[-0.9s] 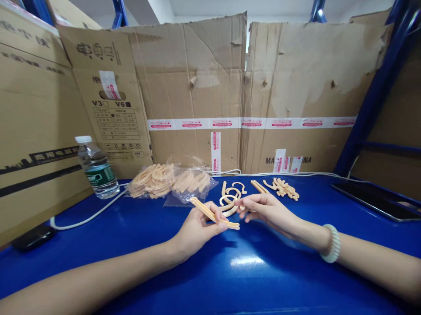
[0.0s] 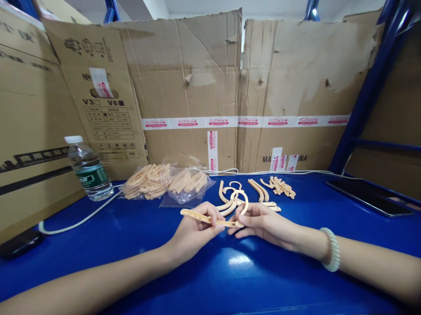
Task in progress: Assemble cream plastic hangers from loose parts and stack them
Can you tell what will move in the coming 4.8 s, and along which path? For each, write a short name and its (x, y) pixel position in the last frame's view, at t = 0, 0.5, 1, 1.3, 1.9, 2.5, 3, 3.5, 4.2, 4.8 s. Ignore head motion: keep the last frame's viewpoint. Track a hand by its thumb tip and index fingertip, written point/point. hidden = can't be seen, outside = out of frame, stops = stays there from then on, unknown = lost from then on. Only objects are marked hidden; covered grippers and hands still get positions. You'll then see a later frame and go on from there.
cream plastic hanger arm: (207, 219) (208, 222) (208, 219) (210, 213) stops
cream plastic hanger hook: (242, 202) (241, 206) (243, 206) (240, 208) (226, 202) (226, 200) (225, 200) (223, 205) (221, 213) (224, 206)
cream plastic hanger arm: (257, 189) (257, 189) (257, 189) (257, 189) (257, 187) (258, 187) (244, 177) (246, 188) (246, 207) (247, 207)
left hand: (225, 224)/(213, 227) (227, 229)/(216, 234) (228, 228)/(218, 228) (228, 228)/(219, 211) (234, 227)/(217, 206) (234, 225)/(217, 209) (234, 226)/(217, 209) (231, 231)/(219, 209) (230, 234)/(222, 218) (231, 231)/(220, 218)
right hand: (236, 219)/(238, 219) (233, 226)/(238, 225) (232, 224)/(237, 223) (231, 229)/(236, 225) (260, 194)/(254, 197) (257, 188)/(255, 191) (256, 179)/(250, 180) (240, 209)/(236, 203) (235, 233)/(237, 223) (231, 234)/(235, 223)

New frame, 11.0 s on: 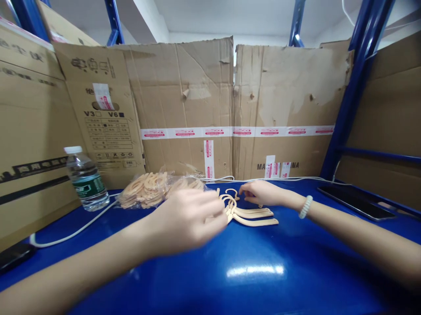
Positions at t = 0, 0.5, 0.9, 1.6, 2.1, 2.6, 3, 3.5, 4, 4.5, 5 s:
cream plastic hanger arm: (218, 192) (218, 193) (219, 193) (222, 211) (203, 224) (201, 234) (202, 238) (203, 236) (203, 233) (206, 224) (199, 220)
cream plastic hanger hook: (232, 191) (231, 191) (238, 184) (235, 203) (242, 206) (235, 210) (235, 213) (235, 217) (235, 217) (237, 214) (231, 210)
right hand: (247, 198)/(242, 197) (239, 201)/(235, 202) (240, 186)/(239, 186) (244, 206)/(239, 209) (235, 228)/(237, 223) (232, 230)/(232, 231) (231, 234)/(233, 236) (228, 237)/(236, 238) (226, 236)/(234, 235) (228, 236)/(233, 235) (264, 198)/(256, 203)

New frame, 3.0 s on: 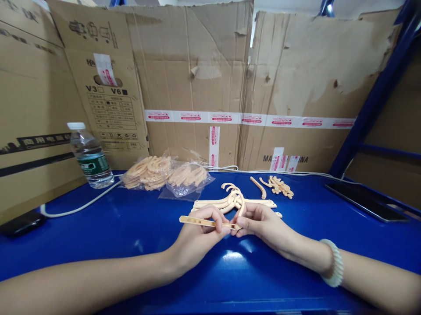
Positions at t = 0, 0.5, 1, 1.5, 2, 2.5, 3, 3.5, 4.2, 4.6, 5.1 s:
cream plastic hanger arm: (205, 222) (205, 221) (206, 217) (209, 209) (202, 205) (200, 203) (198, 202) (200, 204) (205, 210) (206, 212) (209, 206)
cream plastic hanger hook: (240, 201) (240, 205) (240, 205) (242, 202) (236, 198) (231, 193) (221, 188) (211, 194) (219, 211) (220, 213) (221, 216)
cream plastic hanger arm: (260, 186) (260, 186) (260, 186) (260, 186) (261, 186) (261, 183) (251, 169) (252, 177) (248, 199) (248, 201) (250, 204)
left hand: (232, 226)/(221, 234) (233, 231)/(220, 233) (234, 229)/(220, 231) (234, 228)/(221, 208) (230, 220)/(226, 213) (229, 215)/(222, 211) (226, 214)/(221, 205) (233, 219)/(225, 213) (234, 234)/(230, 228) (234, 237)/(230, 230) (234, 236)/(230, 226)
right hand: (234, 222)/(235, 223) (232, 224)/(238, 225) (229, 222)/(237, 223) (231, 223)/(236, 222) (269, 189)/(260, 194) (260, 184)/(258, 185) (264, 171)/(262, 170) (250, 194)/(248, 180) (239, 223)/(236, 212) (239, 228)/(237, 216) (236, 235)/(237, 226)

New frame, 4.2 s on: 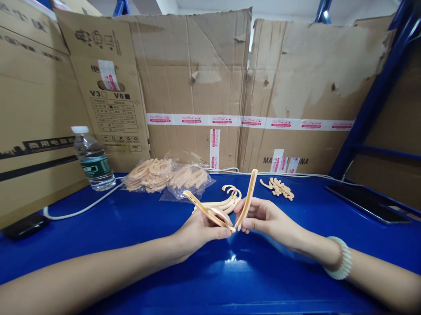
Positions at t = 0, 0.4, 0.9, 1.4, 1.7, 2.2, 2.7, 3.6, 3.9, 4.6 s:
cream plastic hanger hook: hidden hidden hidden hidden hidden hidden (235, 192) (232, 191) (229, 189) (227, 186)
cream plastic hanger arm: (274, 216) (274, 216) (274, 216) (274, 216) (274, 216) (274, 216) (274, 216) (255, 217) (251, 211) (245, 207)
cream plastic hanger arm: (207, 212) (207, 213) (210, 208) (209, 207) (208, 207) (199, 200) (216, 204) (213, 203) (211, 201) (211, 197)
cream plastic hanger hook: (220, 213) (221, 215) (222, 217) (224, 213) (222, 207) (218, 187) (237, 188) (232, 188) (227, 185) (225, 183)
cream plastic hanger arm: (248, 200) (249, 203) (251, 206) (255, 207) (256, 208) (259, 197) (257, 211) (253, 209) (250, 205) (243, 201)
cream plastic hanger: (236, 202) (236, 202) (236, 202) (236, 202) (236, 202) (236, 202) (236, 202) (236, 202) (232, 199) (230, 196)
left hand: (235, 235)/(231, 230) (235, 238)/(231, 231) (235, 237)/(231, 228) (234, 234)/(230, 223) (235, 232)/(228, 223) (228, 212)/(219, 209) (207, 199)/(203, 196) (230, 246)/(234, 215) (229, 240)/(229, 209) (226, 234)/(225, 202)
right hand: (240, 224)/(236, 213) (240, 229)/(238, 217) (237, 236)/(238, 228) (236, 238)/(236, 227) (236, 233)/(237, 227) (247, 210)/(249, 204) (269, 215)/(271, 212) (265, 220)/(266, 215) (259, 212)/(254, 203) (243, 209)/(239, 192)

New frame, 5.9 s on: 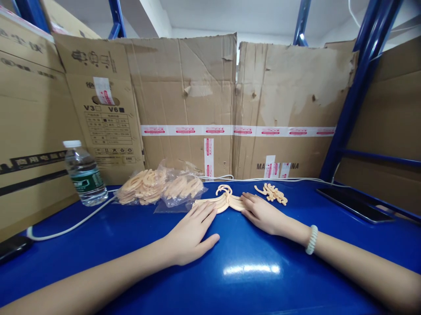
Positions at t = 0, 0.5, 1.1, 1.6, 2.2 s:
left hand: (219, 237)/(223, 211) (218, 239)/(226, 237) (212, 230)/(221, 224) (211, 226)/(217, 213) (208, 218)/(216, 215)
right hand: (242, 210)/(239, 198) (262, 184)/(260, 187) (274, 187)/(270, 189) (276, 197)/(265, 194) (266, 191)/(261, 192)

